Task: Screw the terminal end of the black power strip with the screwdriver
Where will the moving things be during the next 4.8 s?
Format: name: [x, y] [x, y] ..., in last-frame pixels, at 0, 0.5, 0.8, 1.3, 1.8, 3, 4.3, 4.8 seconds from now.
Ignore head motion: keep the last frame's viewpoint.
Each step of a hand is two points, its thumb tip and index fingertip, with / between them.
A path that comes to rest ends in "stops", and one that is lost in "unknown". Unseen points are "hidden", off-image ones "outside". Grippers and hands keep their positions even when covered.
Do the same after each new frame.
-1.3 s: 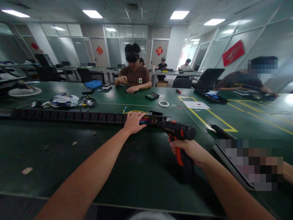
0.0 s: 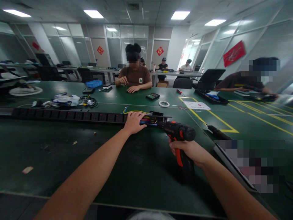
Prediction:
black and orange cordless screwdriver: [180, 142] [181, 142] [180, 141] [177, 144] [178, 145] [180, 145] [185, 146] [190, 145]
left hand: [147, 125]/[146, 115] [147, 125]/[146, 115] [147, 125]/[146, 115] [147, 125]/[146, 115] [147, 125]/[146, 114] [147, 125]/[146, 114] [151, 125]/[149, 122] [140, 133]/[141, 134]
right hand: [169, 145]/[171, 145] [169, 145]/[172, 147] [169, 146]/[171, 146] [165, 145]/[166, 143] [167, 145]/[167, 144] [168, 145]/[167, 142] [170, 147]/[168, 144] [176, 145]/[174, 142]

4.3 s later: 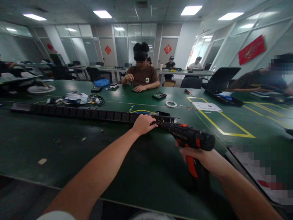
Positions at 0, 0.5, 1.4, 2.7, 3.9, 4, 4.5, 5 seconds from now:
black and orange cordless screwdriver: [195, 149] [201, 149] [198, 151] [201, 150] [201, 145] stops
small black terminal cover: [164, 114] [164, 114] [164, 114] [160, 96] [167, 129] [167, 129] [165, 126] [165, 118]
left hand: [158, 125]/[155, 122] [146, 133]/[147, 134] [120, 122]/[121, 120] [154, 102]/[155, 94] [159, 134]/[162, 122] [159, 134]/[163, 121] [156, 125]/[161, 116] [160, 122]/[160, 111]
right hand: [178, 149]/[176, 146] [186, 148]/[183, 145] [185, 150]/[183, 146] [188, 149]/[185, 146] [188, 143]/[186, 140] stops

